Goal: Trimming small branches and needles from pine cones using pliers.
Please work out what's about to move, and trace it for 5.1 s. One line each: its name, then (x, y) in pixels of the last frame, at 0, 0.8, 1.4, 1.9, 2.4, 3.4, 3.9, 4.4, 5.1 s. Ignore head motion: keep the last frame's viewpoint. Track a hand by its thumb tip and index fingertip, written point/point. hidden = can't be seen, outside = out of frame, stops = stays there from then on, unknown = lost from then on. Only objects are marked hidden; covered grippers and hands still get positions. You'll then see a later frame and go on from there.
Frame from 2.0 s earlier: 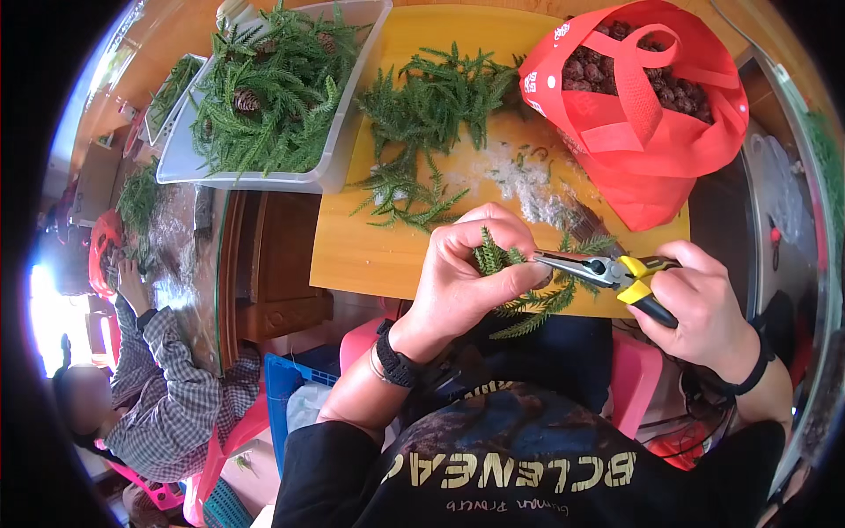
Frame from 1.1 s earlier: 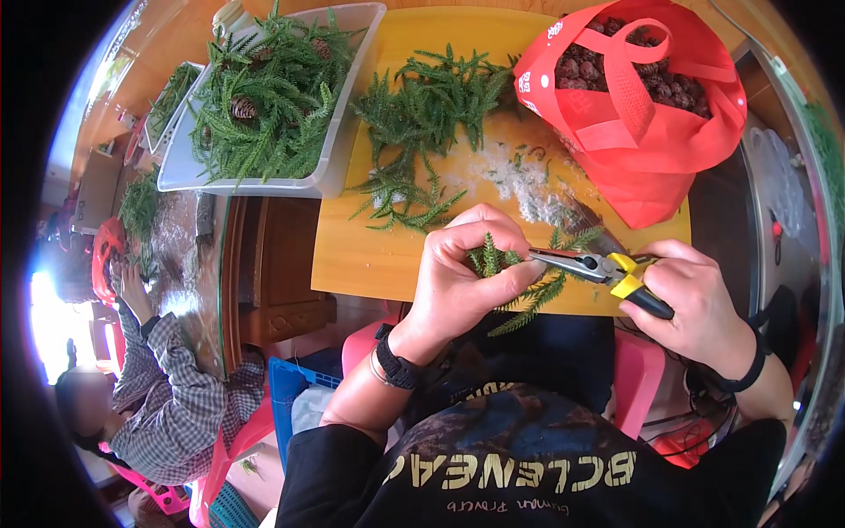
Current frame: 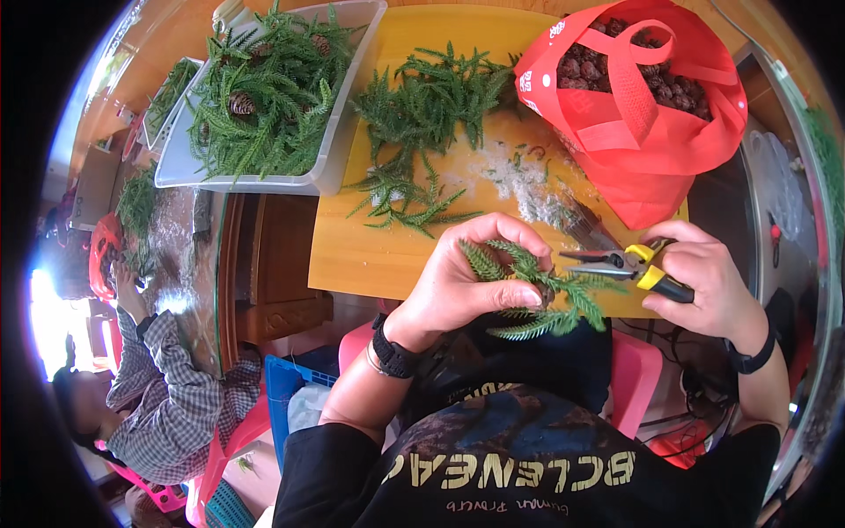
yellow and black needle-nose pliers: (629, 265) (619, 280) (625, 294) (631, 281) (623, 267) (637, 247) (698, 320) stops
green sprig with attached pine cone: (539, 290) (550, 320) (551, 326) (547, 304) (533, 277) (450, 216) (279, 24) (157, 117) hidden
left hand: (539, 299)/(537, 252) (545, 330)/(555, 280) (549, 335)/(552, 289) (553, 331)/(546, 281) (551, 294)/(533, 253) (432, 208)/(418, 181) (256, 13)/(252, 20) (143, 104)/(153, 99) outside
right hand: (651, 307)/(675, 284) (647, 289)/(667, 275) (648, 305)/(674, 290) (651, 300)/(673, 282) (645, 307)/(660, 284) (650, 266)/(662, 250) (613, 293)/(630, 269) (586, 304)/(597, 278) (544, 344)/(544, 324)

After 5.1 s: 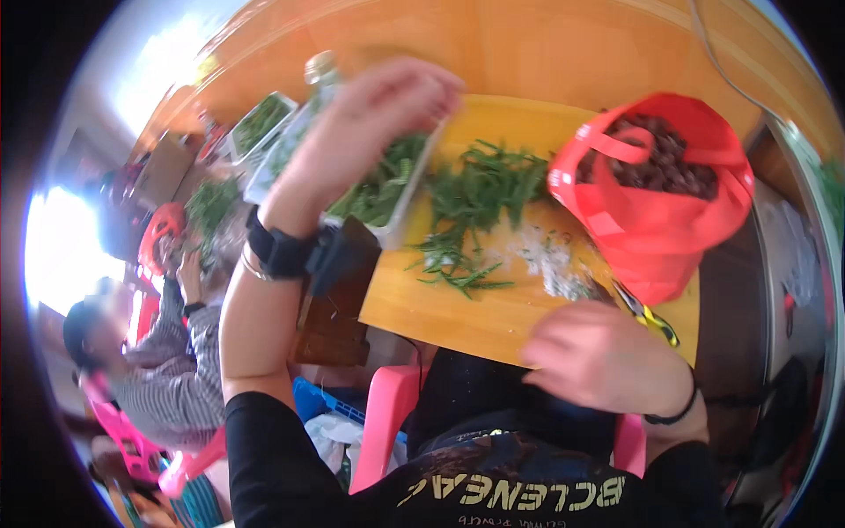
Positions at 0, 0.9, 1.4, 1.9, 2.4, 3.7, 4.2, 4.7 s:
left hand: (431, 87)/(454, 87) (652, 346)/(640, 344) (633, 349)/(617, 338) (634, 356)/(622, 344) (633, 362)/(626, 351) unknown
right hand: (542, 378)/(543, 360) (410, 423)/(396, 415) (402, 427)/(388, 424) (396, 427)/(384, 423) (391, 441)/(375, 430) (635, 402)/(640, 369) (625, 374)/(616, 332) (672, 140)/(669, 124)

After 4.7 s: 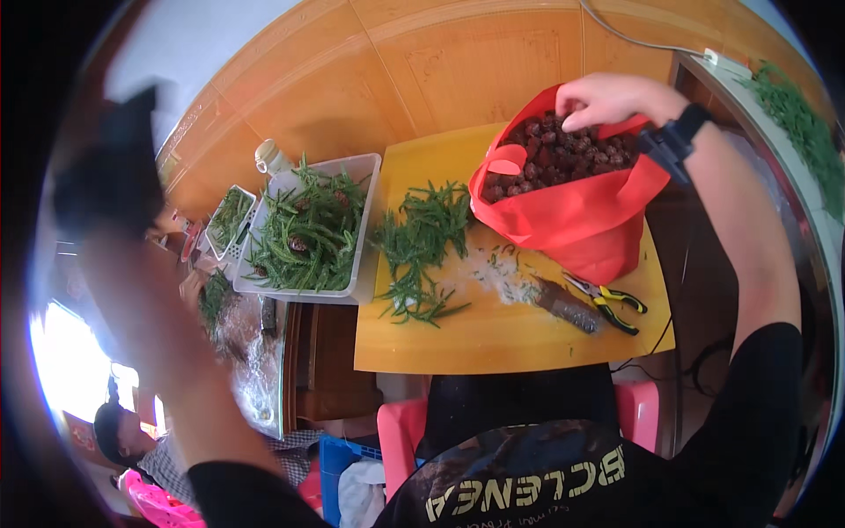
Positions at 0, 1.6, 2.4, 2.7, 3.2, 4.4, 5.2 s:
handful of brown pine cones: hidden (548, 149) (568, 138) (544, 138) (506, 260) stops
left hand: outside (486, 225)/(494, 186) (481, 188)/(486, 176) (481, 169)/(477, 161) (486, 166)/(479, 153) (448, 308)/(455, 292) (516, 321)/(520, 314)
right hand: (573, 132)/(570, 117) (552, 172)/(541, 155) (562, 157)/(554, 138) (553, 166)/(535, 134) (514, 285)/(494, 266) (568, 291)/(570, 285) (556, 282)/(556, 279)

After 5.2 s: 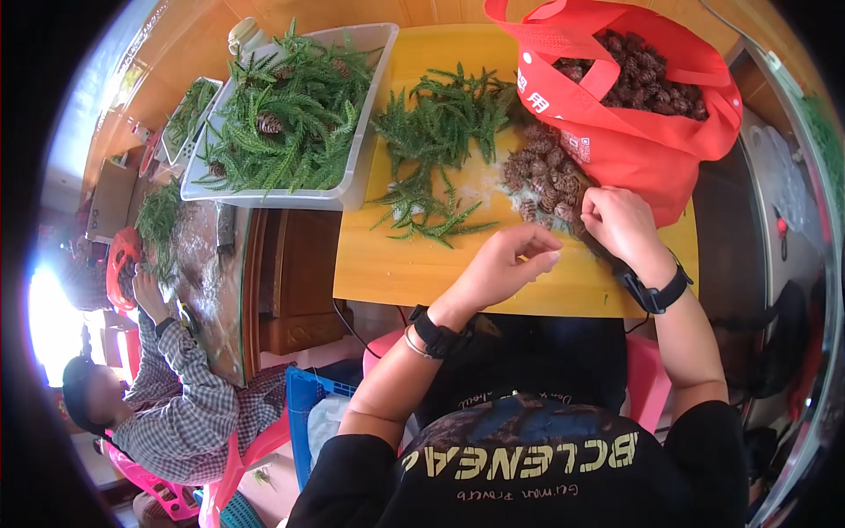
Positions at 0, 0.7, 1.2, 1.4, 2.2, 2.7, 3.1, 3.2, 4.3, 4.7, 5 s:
yellow and black needle-nose pliers: hidden hidden (640, 239) (641, 240) (663, 231) (591, 243) (590, 247) (593, 252) (565, 246) (552, 243) (547, 240)
branched green pine sprig: (442, 224) (442, 224) (448, 227) (453, 231) (505, 208) (508, 221) (506, 221) (505, 221) (524, 239) stops
left hand: (553, 258)/(555, 248) (435, 216)/(419, 213) (422, 224)/(406, 210) (432, 225)/(424, 209) (490, 232)/(483, 208) (505, 251)/(501, 223) (509, 247)/(499, 233) (507, 247)/(498, 233) (514, 258)/(513, 245) (515, 259)/(521, 248) (515, 255)/(520, 245)
right hand: (593, 217)/(595, 214) (610, 209)/(616, 201) (646, 253)/(651, 231) (648, 262)/(652, 229) (683, 267)/(689, 264) (622, 283)/(624, 271) (621, 285)/(621, 273) (625, 287)/(624, 276) (603, 284)/(602, 275) (588, 282)/(592, 269) (587, 282)/(591, 271)

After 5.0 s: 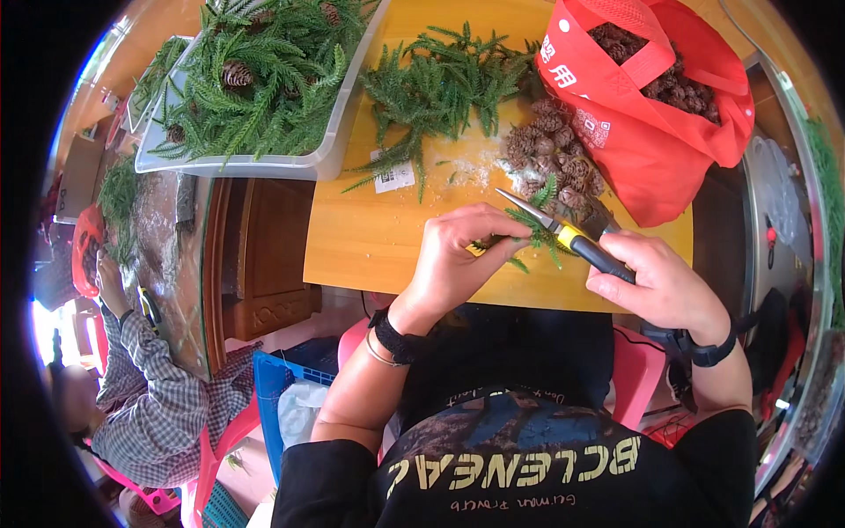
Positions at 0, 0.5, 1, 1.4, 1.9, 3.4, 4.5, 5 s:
yellow and black needle-nose pliers: (562, 232) (560, 233) (558, 232) (552, 229) (546, 212) (641, 224) hidden hidden
branched green pine sprig: (537, 231) (534, 237) (533, 238) (527, 237) (514, 232) (532, 228) (466, 180) (466, 180)
left hand: (517, 244)/(525, 233) (514, 244)/(524, 232) (510, 244)/(523, 233) (506, 242)/(517, 229) (496, 234)/(506, 222) (513, 265)/(500, 221) (456, 195)/(437, 163) (546, 246)/(555, 208)
right hand: (596, 280)/(599, 267) (595, 286)/(593, 274) (600, 283)/(595, 275) (594, 277)/(594, 269) (569, 258)/(596, 252) (646, 267)/(662, 255) (570, 210)/(569, 196) (588, 205)/(592, 197)

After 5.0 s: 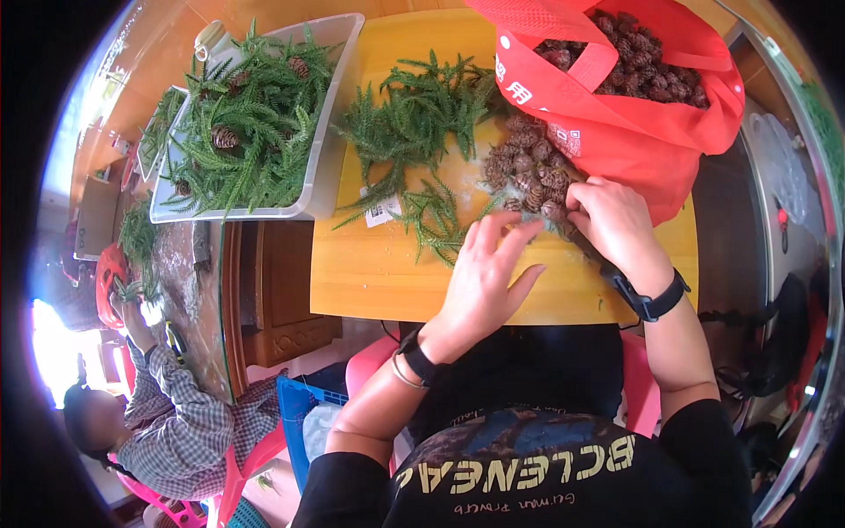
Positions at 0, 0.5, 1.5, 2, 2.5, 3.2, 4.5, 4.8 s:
single small brown pine cone: (530, 239) (532, 247) (508, 224) (514, 229) (520, 237) (519, 241) (515, 273) (508, 260)
thin piece of wire: hidden hidden (560, 208) (540, 234) (540, 232) (534, 234) hidden (543, 267)
left hand: (533, 264)/(536, 226) (532, 261)/(541, 239) (506, 232)/(510, 194) (509, 239)/(508, 204) (526, 256)/(513, 222) (510, 238)/(511, 226) (516, 252)/(520, 253) (525, 264)/(522, 255)
right hand: (578, 215)/(581, 207) (573, 199)/(578, 197) (560, 226)/(538, 203) (545, 244)/(541, 230) (542, 249)/(547, 225) (536, 254)/(536, 226) (543, 278)/(513, 238) (544, 275)/(534, 241)

